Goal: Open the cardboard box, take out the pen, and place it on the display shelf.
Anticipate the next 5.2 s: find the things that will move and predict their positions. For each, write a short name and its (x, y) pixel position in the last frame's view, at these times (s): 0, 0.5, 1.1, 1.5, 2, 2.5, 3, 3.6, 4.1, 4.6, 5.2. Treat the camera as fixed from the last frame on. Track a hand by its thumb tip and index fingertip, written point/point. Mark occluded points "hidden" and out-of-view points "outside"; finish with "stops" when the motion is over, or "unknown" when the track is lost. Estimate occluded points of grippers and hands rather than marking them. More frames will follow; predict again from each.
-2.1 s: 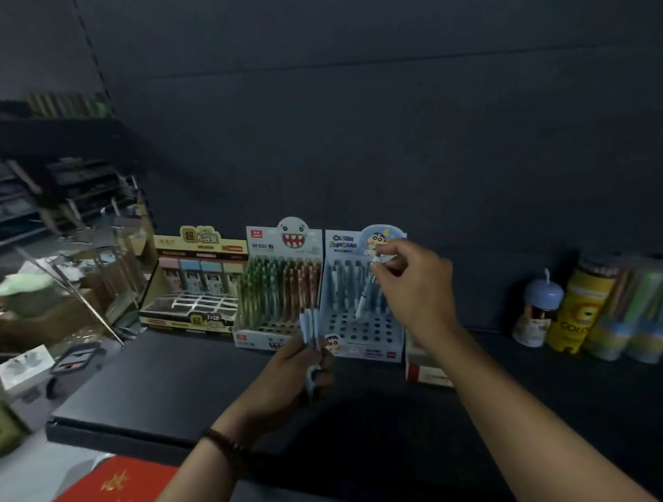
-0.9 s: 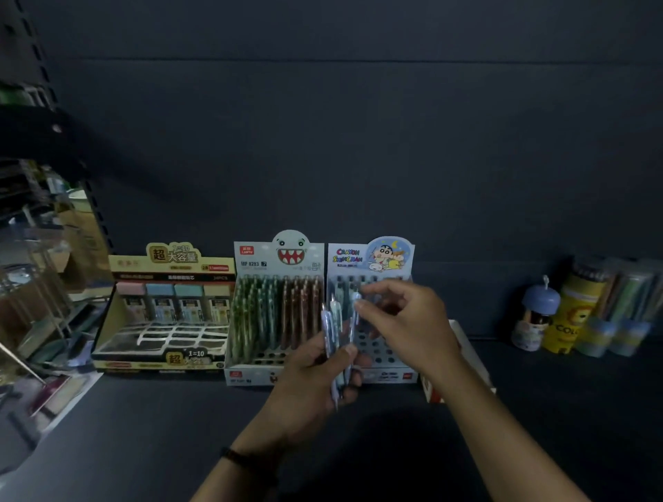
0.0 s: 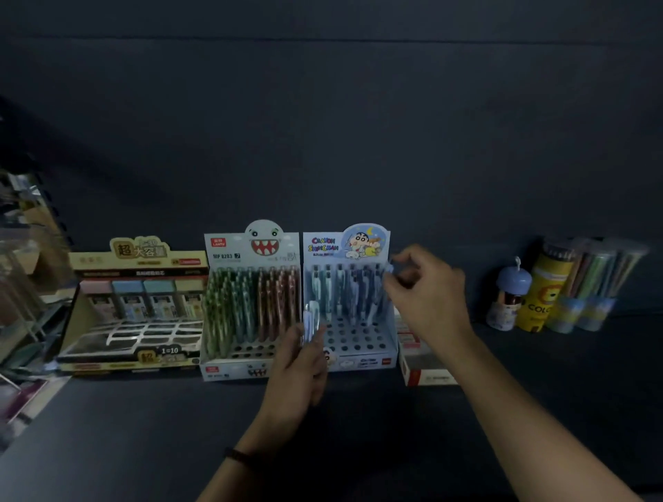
light blue pen: (381, 290) (366, 292) hidden hidden hidden hidden hidden hidden hidden hidden hidden
mint pen: hidden (323, 316) (331, 314) (334, 311) (341, 290) (338, 297) hidden hidden hidden hidden hidden
light blue pen: hidden hidden hidden (311, 325) (304, 314) (309, 313) (314, 316) (359, 297) (380, 295) (376, 299) hidden
left hand: (317, 337)/(323, 336) (320, 336)/(328, 326) (324, 337)/(328, 336) (323, 332)/(333, 325) (302, 331)/(307, 338) (302, 327)/(311, 339) (316, 331)/(310, 346) (347, 360)/(345, 332) (355, 383)/(365, 352) (353, 386)/(363, 354) outside
right hand: (389, 273)/(395, 268) (373, 275)/(369, 268) (346, 283)/(346, 278) (341, 289)/(338, 268) (345, 262)/(338, 251) (344, 275)/(341, 281) (323, 294)/(323, 280) (368, 273)/(370, 254) (386, 269)/(384, 257) (381, 287)/(373, 273) outside

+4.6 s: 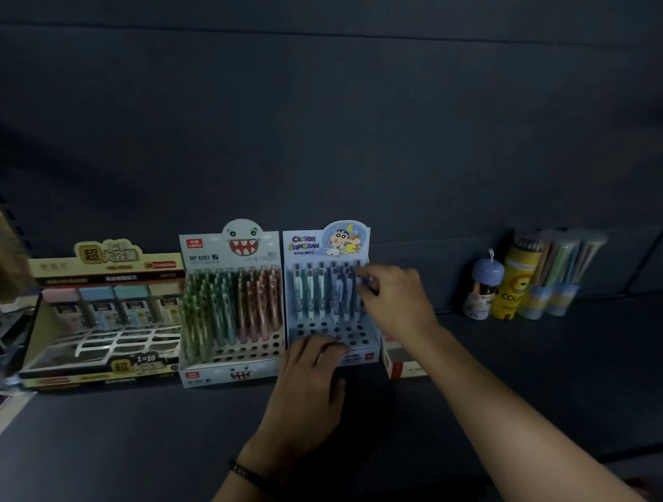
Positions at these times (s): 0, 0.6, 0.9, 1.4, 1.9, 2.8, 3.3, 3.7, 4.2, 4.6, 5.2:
left hand: (337, 381)/(347, 349) outside outside unknown
right hand: (363, 282)/(355, 269) outside outside unknown

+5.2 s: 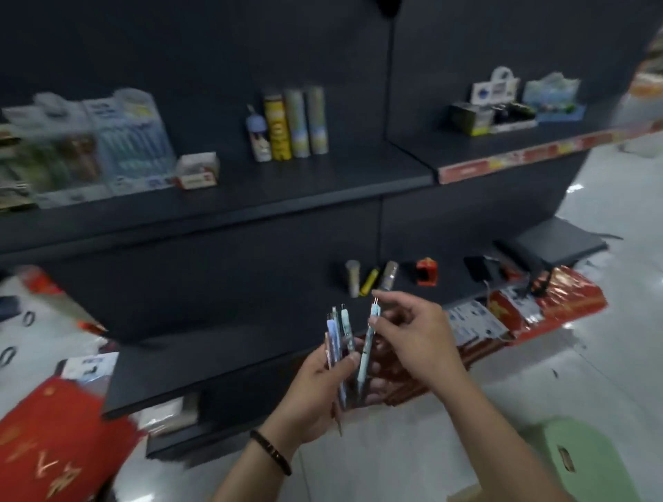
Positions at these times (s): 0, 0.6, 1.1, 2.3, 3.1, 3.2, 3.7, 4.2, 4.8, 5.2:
bunch of assorted pens: (339, 354) (134, 244) (72, 188) (70, 171) (92, 178) (92, 178) (90, 173) (88, 175) hidden hidden
mint pen: (368, 345) (139, 189) (99, 128) (98, 145) hidden hidden hidden hidden hidden hidden
mint pen: hidden hidden hidden (67, 157) (103, 134) (108, 137) (112, 146) hidden hidden hidden
light blue pen: hidden hidden hidden hidden hidden hidden (86, 158) (80, 151) (125, 131) (126, 141)
translucent green pen: hidden hidden hidden hidden hidden hidden hidden (81, 161) (105, 153) (99, 153)
translucent pink pen: hidden hidden hidden (56, 189) (64, 190) (65, 190) (70, 191) (69, 189) (96, 193) (92, 189)
left hand: (357, 357)/(366, 349) (134, 240)/(146, 238) (75, 185)/(87, 182) (67, 172)/(79, 163) (86, 178)/(93, 173) (88, 180)/(90, 169) (87, 178)/(93, 171) (86, 172)/(95, 170) (104, 173)/(119, 174) (99, 173)/(107, 168)
right hand: (370, 319)/(371, 293) (141, 167)/(134, 147) (98, 108)/(91, 92) (94, 132)/(95, 131) (104, 115)/(103, 104) (106, 119)/(107, 110) (111, 135)/(111, 131) (76, 143)/(77, 130) (129, 121)/(121, 103) (128, 131)/(122, 117)

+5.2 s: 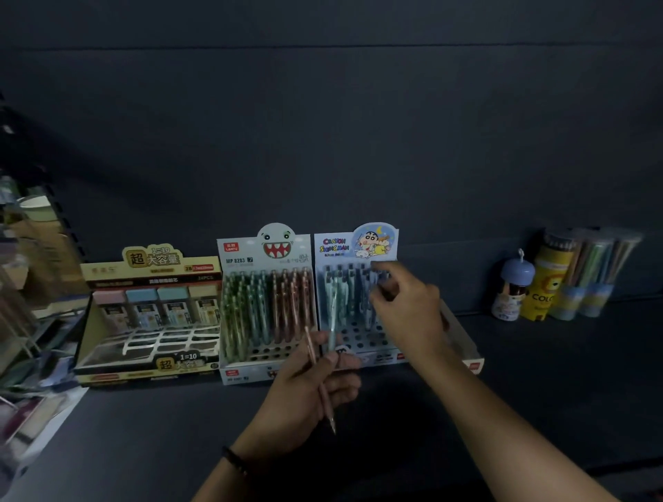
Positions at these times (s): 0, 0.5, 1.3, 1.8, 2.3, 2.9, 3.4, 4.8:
translucent green pen: (334, 319) (328, 307) (256, 310) (243, 321) hidden hidden hidden hidden
translucent pink pen: (320, 381) (313, 370) (200, 345) (195, 346) (247, 329) (302, 301) (303, 303) hidden
left hand: (335, 355)/(340, 341) (328, 348)/(327, 332) (200, 347)/(211, 315) (207, 358)/(196, 315) (252, 366)/(256, 329) (293, 351)/(287, 336) (302, 386)/(303, 364) outside
right hand: (376, 286)/(372, 265) (363, 287)/(367, 269) (254, 295)/(257, 267) (247, 301)/(239, 286) (258, 299)/(254, 277) (310, 276)/(309, 253) (299, 280)/(300, 264) outside

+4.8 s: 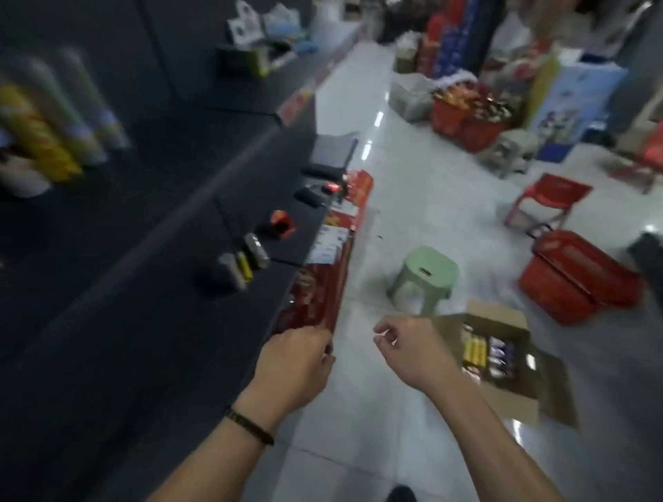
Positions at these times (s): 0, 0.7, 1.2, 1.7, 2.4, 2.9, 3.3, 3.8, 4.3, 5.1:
bunch of pastel pens: hidden (504, 398) (504, 398) (514, 403) (510, 407) (517, 363) (538, 289) (473, 245) (293, 265) outside
light blue pen: hidden hidden hidden hidden hidden hidden (554, 282) (488, 232) (308, 240) outside
left hand: (337, 353)/(328, 348) (512, 352)/(506, 352) (527, 374)/(524, 375) (504, 388)/(505, 386) (504, 397)/(502, 396) (525, 358)/(526, 360) (552, 280)/(555, 281) (487, 237)/(486, 232) (312, 260)/(304, 246) outside
right hand: (376, 337)/(375, 336) (567, 368)/(569, 374) (554, 376)/(553, 378) (546, 382)/(544, 382) (545, 383)/(544, 382) (550, 356)/(550, 356) (554, 275)/(554, 271) (482, 221)/(475, 204) (298, 217)/(282, 194) outside

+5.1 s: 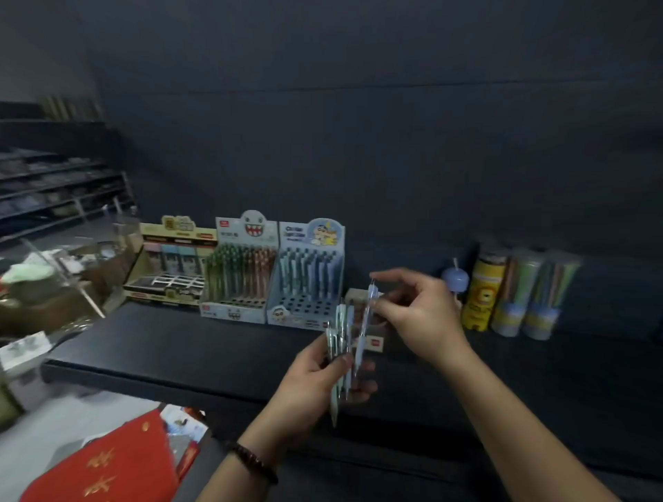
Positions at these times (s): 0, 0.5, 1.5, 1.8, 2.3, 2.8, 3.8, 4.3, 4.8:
bunch of pastel pens: (340, 354) (265, 299) (268, 300) (264, 303) (267, 297) (270, 296) hidden hidden hidden
light blue pen: (365, 327) (310, 268) hidden hidden hidden hidden hidden hidden hidden
light blue pen: hidden hidden (277, 300) (280, 288) (320, 269) (322, 279) hidden hidden hidden
mint pen: hidden hidden hidden hidden hidden hidden (245, 281) (262, 277) (265, 276)
left hand: (349, 354)/(355, 340) (270, 303)/(280, 292) (276, 308)/(283, 296) (273, 305)/(284, 297) (271, 315)/(282, 309) (274, 310)/(282, 302) (251, 288)/(258, 269) (257, 295)/(258, 282) (261, 300)/(263, 289)
right hand: (375, 301)/(372, 279) (317, 251)/(318, 239) (281, 269)/(287, 263) (286, 273)/(287, 259) (322, 254)/(325, 245) (325, 265)/(324, 268) (294, 248)/(297, 240) (296, 252)/(298, 253) (273, 250)/(275, 249)

